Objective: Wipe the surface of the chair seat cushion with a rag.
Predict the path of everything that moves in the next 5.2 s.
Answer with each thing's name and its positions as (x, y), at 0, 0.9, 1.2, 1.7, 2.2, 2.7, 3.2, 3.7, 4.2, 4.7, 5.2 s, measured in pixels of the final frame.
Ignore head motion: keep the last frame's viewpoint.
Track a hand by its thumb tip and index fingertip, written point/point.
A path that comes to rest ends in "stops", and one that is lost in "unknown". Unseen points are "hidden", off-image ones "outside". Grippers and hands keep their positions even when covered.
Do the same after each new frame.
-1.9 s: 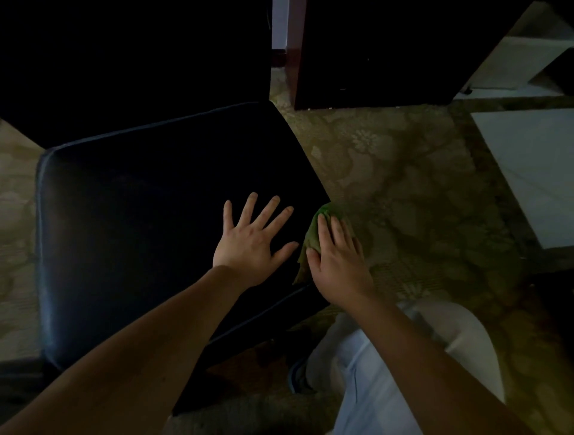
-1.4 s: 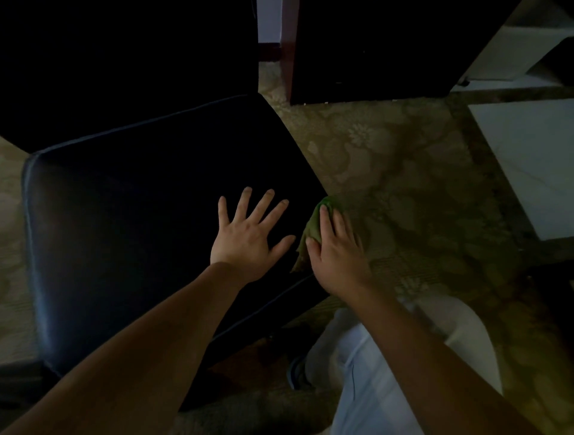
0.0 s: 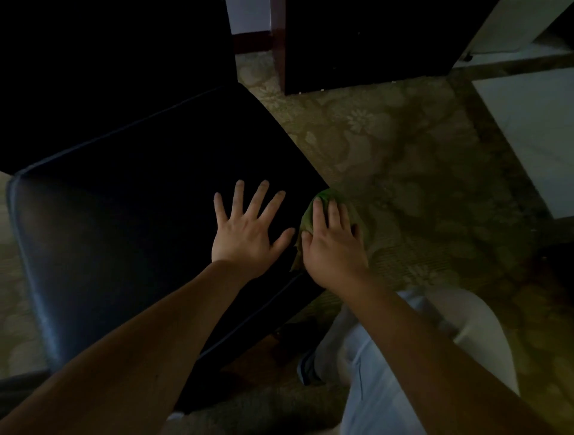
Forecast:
green cleaning rag: (323, 221) (329, 190) (329, 194) (329, 192) (331, 191) (333, 175) (334, 167) (325, 162) (319, 153) (313, 164) (309, 161)
left hand: (291, 226)/(278, 189) (288, 240)/(284, 197) (288, 239)/(284, 195) (291, 229)/(283, 189) (294, 225)/(283, 184) (297, 215)/(282, 176) (299, 209)/(281, 170) (291, 207)/(282, 168) (280, 226)/(273, 183) (281, 222)/(273, 180) (282, 217)/(272, 177)
right hand: (305, 229)/(319, 195) (309, 196)/(322, 167) (311, 198)/(326, 170) (313, 204)/(323, 174) (313, 199)/(335, 171) (321, 182)/(334, 154) (328, 170)/(336, 148) (314, 170)/(326, 145) (309, 159)/(317, 134) (301, 170)/(311, 145) (298, 166)/(307, 141)

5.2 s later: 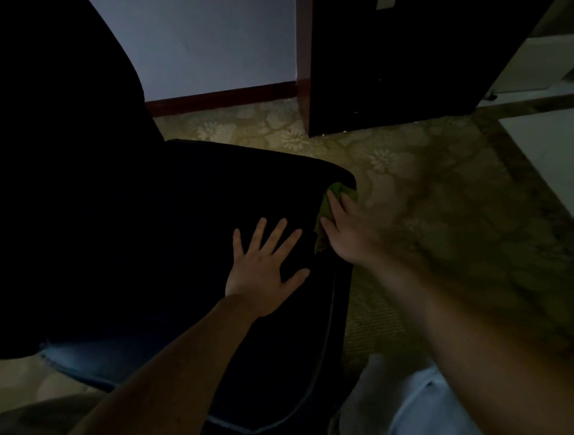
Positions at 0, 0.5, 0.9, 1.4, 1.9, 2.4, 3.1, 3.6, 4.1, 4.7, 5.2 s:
green cleaning rag: (334, 210) (334, 215) (331, 222) (329, 216) (327, 208) (327, 206) (325, 215) (322, 220) (321, 243) (321, 229) (325, 239)
black leather swivel chair: (196, 267) (200, 266) (201, 264) (205, 260) (211, 255) (213, 255) (207, 254) (204, 258) (197, 266) (202, 256) (207, 257)
left hand: (307, 268)/(297, 226) (306, 269)/(297, 226) (306, 269)/(297, 226) (308, 260)/(295, 218) (309, 252)/(295, 213) (312, 251)/(294, 211) (300, 265)/(294, 215) (292, 273)/(278, 224) (279, 287)/(273, 240) (282, 275)/(274, 233) (282, 270)/(275, 234)
right hand: (323, 215)/(332, 190) (310, 222)/(328, 195) (320, 231)/(328, 204) (318, 224)/(326, 197) (318, 212)/(327, 189) (318, 211)/(327, 187) (314, 217)/(317, 191) (309, 223)/(314, 196) (307, 246)/(311, 216) (308, 233)/(311, 205) (311, 242)/(316, 212)

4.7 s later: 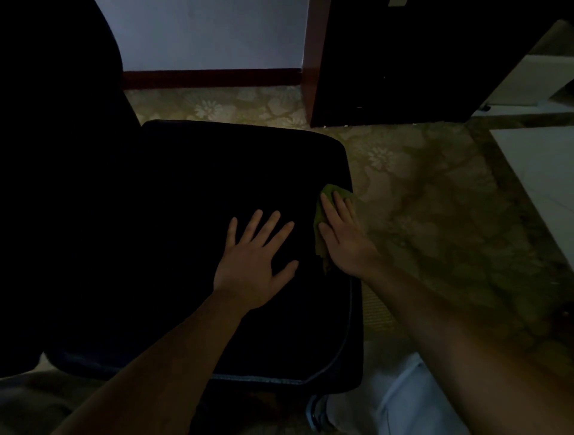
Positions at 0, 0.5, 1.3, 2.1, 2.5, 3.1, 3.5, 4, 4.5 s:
green cleaning rag: (334, 217) (337, 227) (333, 217) (338, 227) (336, 232) (331, 223) (335, 237) (331, 241) (334, 243)
left hand: (297, 260)/(289, 218) (297, 255)/(289, 219) (301, 249)/(290, 213) (301, 250)/(290, 213) (300, 250)/(289, 213) (301, 247)/(289, 211) stops
right hand: (321, 220)/(325, 193) (324, 229)/(330, 201) (320, 217)/(329, 190) (323, 228)/(330, 199) (319, 233)/(328, 201) (312, 223)/(321, 190) (310, 240)/(321, 201) (308, 244)/(321, 212) (313, 245)/(326, 213)

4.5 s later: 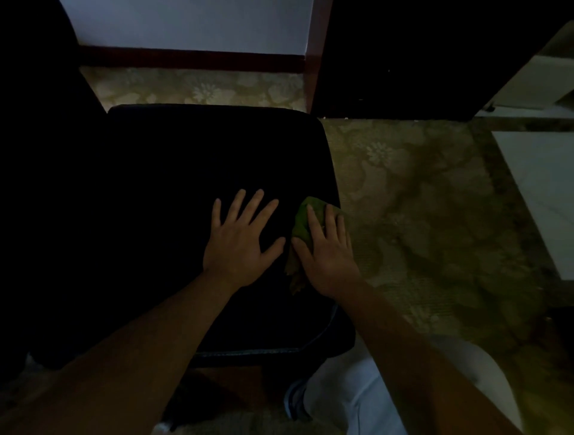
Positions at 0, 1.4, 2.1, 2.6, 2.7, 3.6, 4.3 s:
green cleaning rag: (317, 235) (316, 258) (313, 239) (314, 241) (314, 233) (326, 262) (320, 260)
left hand: (283, 235)/(272, 199) (267, 270)/(265, 229) (273, 264)/(271, 227) (275, 262)/(271, 224) stops
right hand: (296, 235)/(312, 204) (291, 259)/(312, 225) (290, 236)/(307, 203) (292, 240)/(309, 206) (293, 230)/(310, 197) (301, 267)/(317, 227) (297, 258)/(318, 222)

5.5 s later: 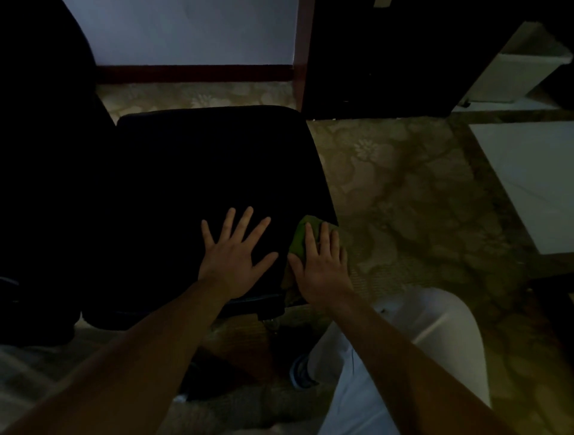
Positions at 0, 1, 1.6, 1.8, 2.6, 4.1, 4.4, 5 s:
green cleaning rag: (314, 251) (317, 254) (323, 257) (324, 263) (318, 273) (303, 264) stops
left hand: (276, 251)/(264, 214) (275, 254)/(273, 222) (268, 257)/(272, 227) (265, 258)/(272, 228) (259, 259)/(256, 223) (248, 261)/(245, 225) (249, 260)/(245, 222) (238, 256)/(235, 222)
right hand: (290, 250)/(310, 223) (294, 251)/(313, 224) (300, 256)/(314, 229) (305, 266)/(318, 236) (299, 274)/(303, 244) (279, 273)/(281, 246) (276, 268)/(283, 243) (271, 272)/(278, 246)

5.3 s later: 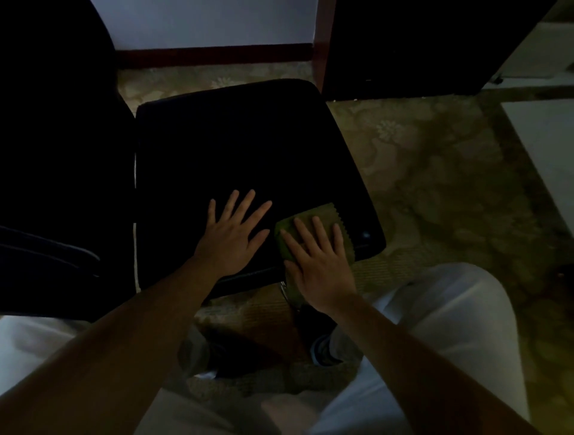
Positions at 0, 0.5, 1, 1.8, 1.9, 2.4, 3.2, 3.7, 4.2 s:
green cleaning rag: (314, 244) (313, 242) (322, 242) (298, 254) (294, 254) (288, 256) (281, 251) (281, 249) (267, 254)
black leather swivel chair: (248, 181) (246, 181) (245, 182) (240, 183) stops
left hand: (267, 229)/(265, 199) (268, 228)/(267, 198) (265, 225)/(265, 198) (253, 229)/(242, 198) (253, 229)/(241, 197) (252, 229)/(242, 198) (237, 228)/(225, 195) (226, 221)/(224, 194) (225, 220)/(224, 195)
right hand: (288, 258)/(287, 229) (284, 260)/(285, 230) (297, 255)/(299, 226) (268, 270)/(273, 240) (266, 274)/(269, 244) (262, 272)/(263, 244) (249, 267)/(253, 238) (251, 264)/(253, 237) (238, 271)/(240, 243)

